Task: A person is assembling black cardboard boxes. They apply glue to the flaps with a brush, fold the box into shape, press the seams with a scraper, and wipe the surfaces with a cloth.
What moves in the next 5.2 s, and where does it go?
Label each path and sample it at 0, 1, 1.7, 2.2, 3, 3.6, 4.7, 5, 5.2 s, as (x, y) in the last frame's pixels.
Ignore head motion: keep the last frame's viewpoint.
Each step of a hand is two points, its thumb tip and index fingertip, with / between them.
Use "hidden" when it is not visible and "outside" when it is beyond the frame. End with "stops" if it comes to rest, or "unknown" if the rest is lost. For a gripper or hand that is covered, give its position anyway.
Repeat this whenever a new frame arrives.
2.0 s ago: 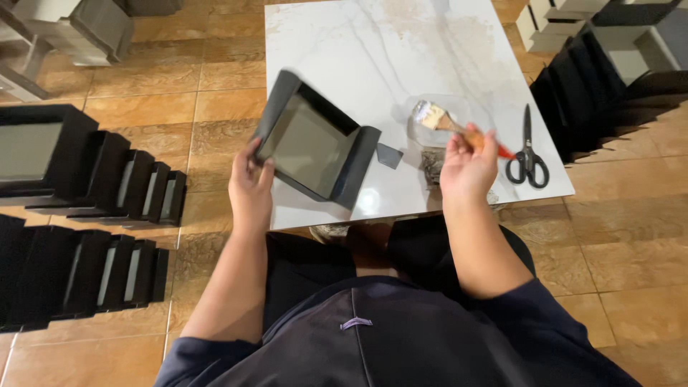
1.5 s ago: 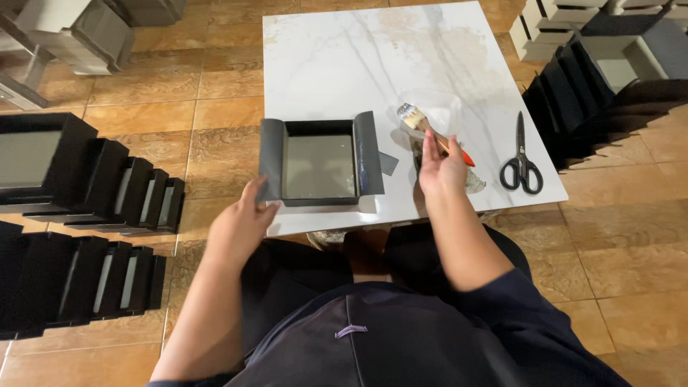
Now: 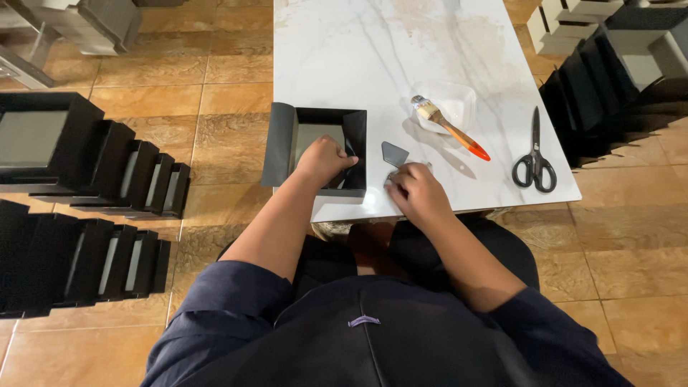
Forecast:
stained grey cloth: (396, 176) (363, 129) (359, 112) (363, 176) (362, 180) (361, 178) (361, 147) (361, 117) (362, 120)
left hand: (353, 162)/(343, 166) (354, 160)/(345, 164) (354, 161)/(344, 163) (355, 161)/(344, 163) (355, 161)/(344, 164) (354, 163)/(343, 165) (358, 165)/(345, 170) (355, 165)/(343, 164) (337, 171)/(340, 141)
right hand: (389, 186)/(394, 185) (365, 131)/(360, 132) (362, 111)/(360, 114) (368, 178)/(367, 181) (368, 178)/(366, 183) (373, 179)/(369, 186) (370, 145)/(364, 150) (363, 116)/(363, 120) (364, 118)/(363, 124)

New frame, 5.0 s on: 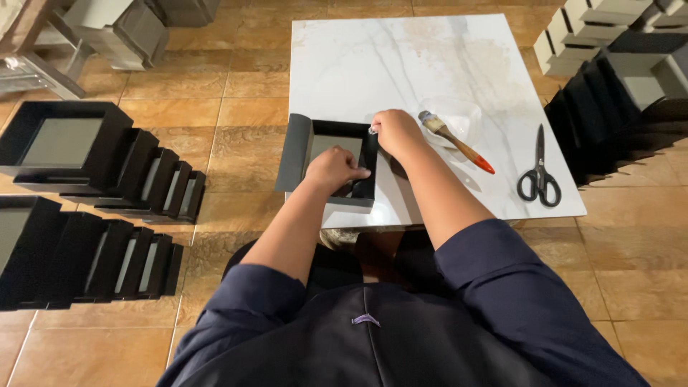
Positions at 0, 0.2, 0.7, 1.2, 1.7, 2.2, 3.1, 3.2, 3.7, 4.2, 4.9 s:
stained grey cloth: (373, 129) (374, 132) (373, 170) (375, 191) (374, 127) (375, 178) (375, 150) (374, 130) (382, 124) (376, 173) (374, 148)
left hand: (367, 174)/(355, 173) (349, 180)/(353, 152) (353, 184)/(351, 156) (360, 188)/(345, 158) (352, 187)/(342, 173) (355, 193)/(342, 180) (355, 182)/(344, 167) (355, 184)/(345, 167) (355, 188)/(345, 170) (356, 188)/(342, 174) (353, 187)/(341, 176)
right hand: (376, 129)/(375, 133) (377, 130)/(376, 136) (377, 172)/(376, 176) (379, 192)/(374, 196) (377, 126)/(375, 128) (381, 183)/(378, 183) (382, 151)/(374, 150) (376, 129)/(372, 127) (383, 125)/(381, 123) (382, 173)/(378, 174) (380, 147)/(376, 152)

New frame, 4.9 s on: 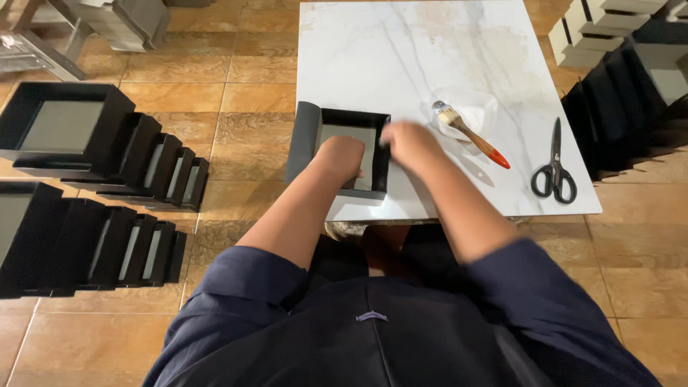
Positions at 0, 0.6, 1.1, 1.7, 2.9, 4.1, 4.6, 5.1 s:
black cardboard box: (346, 152) (347, 151) (347, 150) (347, 150) (347, 152) (346, 151) (348, 156) (357, 133)
stained grey cloth: (384, 140) (384, 118) (384, 189) (386, 176) (384, 129) (378, 188) (424, 183) (400, 195)
left hand: (361, 180)/(349, 168) (363, 179)/(353, 155) (365, 178)/(353, 158) (363, 183)/(350, 167) (363, 180)/(351, 161) (380, 180)/(374, 178) (325, 182)/(298, 152) (337, 156)/(315, 116)
right hand: (391, 139)/(386, 143) (389, 116)/(386, 121) (391, 185)/(383, 189) (394, 176)/(386, 178) (390, 128)/(383, 132) (431, 183)/(432, 169) (427, 192)/(431, 188) (408, 203)/(409, 198)

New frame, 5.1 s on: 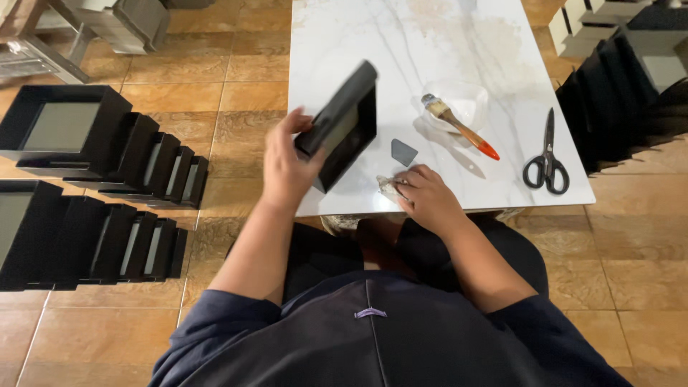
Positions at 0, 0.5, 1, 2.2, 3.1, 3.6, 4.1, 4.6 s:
black cardboard box: (342, 127) (354, 124) stops
stained grey cloth: (390, 189) (371, 155) (364, 142) (378, 126) (374, 125) (374, 133) (352, 158) (346, 177)
left hand: (323, 150)/(299, 111) (341, 167)/(314, 140) (341, 165)/(317, 137) (344, 161)/(316, 137) (341, 161)/(315, 135) (341, 161)/(323, 137) (342, 162)/(318, 139) (341, 162)/(316, 136)
right hand: (398, 196)/(399, 191) (381, 172)/(378, 170) (367, 171)/(372, 163) (384, 147)/(387, 145) (391, 152)/(395, 137) (371, 156)/(375, 150) (353, 178)/(357, 174) (344, 200)/(351, 200)

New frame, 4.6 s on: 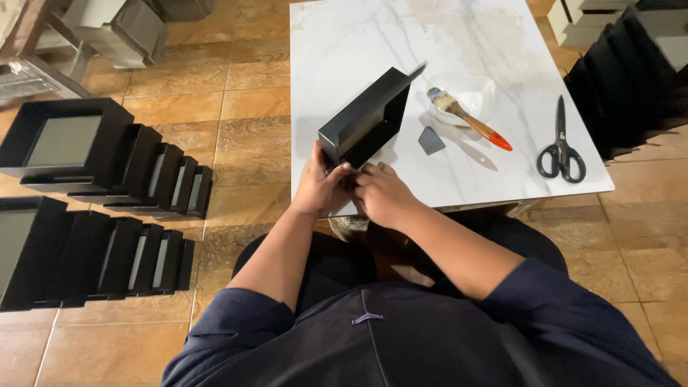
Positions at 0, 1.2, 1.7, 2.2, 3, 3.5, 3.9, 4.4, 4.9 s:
stained grey cloth: (356, 177) (364, 165) (381, 139) (384, 138) (361, 171) (387, 134) (370, 157) (388, 139) (393, 131)
right hand: (355, 201)/(362, 201) (354, 181)/(356, 192) (353, 164)/(373, 154) (380, 155)/(389, 152) (360, 192)/(354, 192) (386, 158)/(389, 160) (378, 186)/(382, 185) (387, 178)/(383, 180) (401, 151)/(400, 152)

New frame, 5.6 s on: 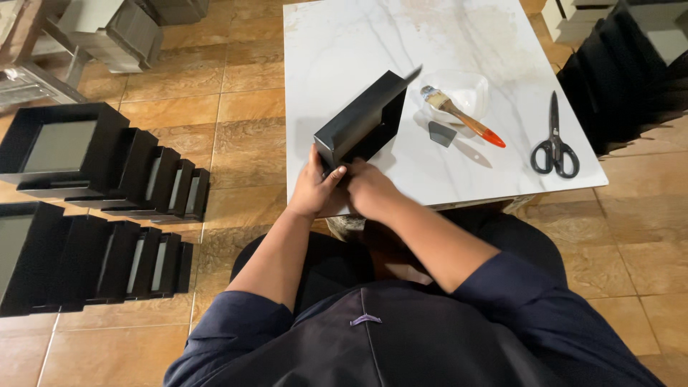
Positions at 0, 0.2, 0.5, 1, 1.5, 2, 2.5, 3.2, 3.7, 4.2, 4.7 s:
stained grey cloth: (354, 169) (383, 131) (355, 168) (360, 172) (492, 176) stops
small grey scraper: (442, 133) (442, 133) (442, 133) (442, 133) (439, 135) (387, 172) hidden hidden hidden hidden hidden
left hand: (347, 166)/(317, 140) (347, 164)/(317, 139) (349, 166)/(319, 139) (349, 165)/(319, 139) (349, 167)/(318, 141) (307, 148)/(323, 122) (336, 138)/(357, 117) stops
right hand: (341, 185)/(342, 183) (386, 153)/(389, 146) (349, 186)/(354, 193) (355, 184)/(353, 194) (412, 157)/(433, 134) (391, 180)/(394, 179) (376, 170)/(381, 170) (378, 143)/(380, 146) (359, 167)/(366, 152) (381, 133)/(384, 138) (382, 139)/(386, 141)

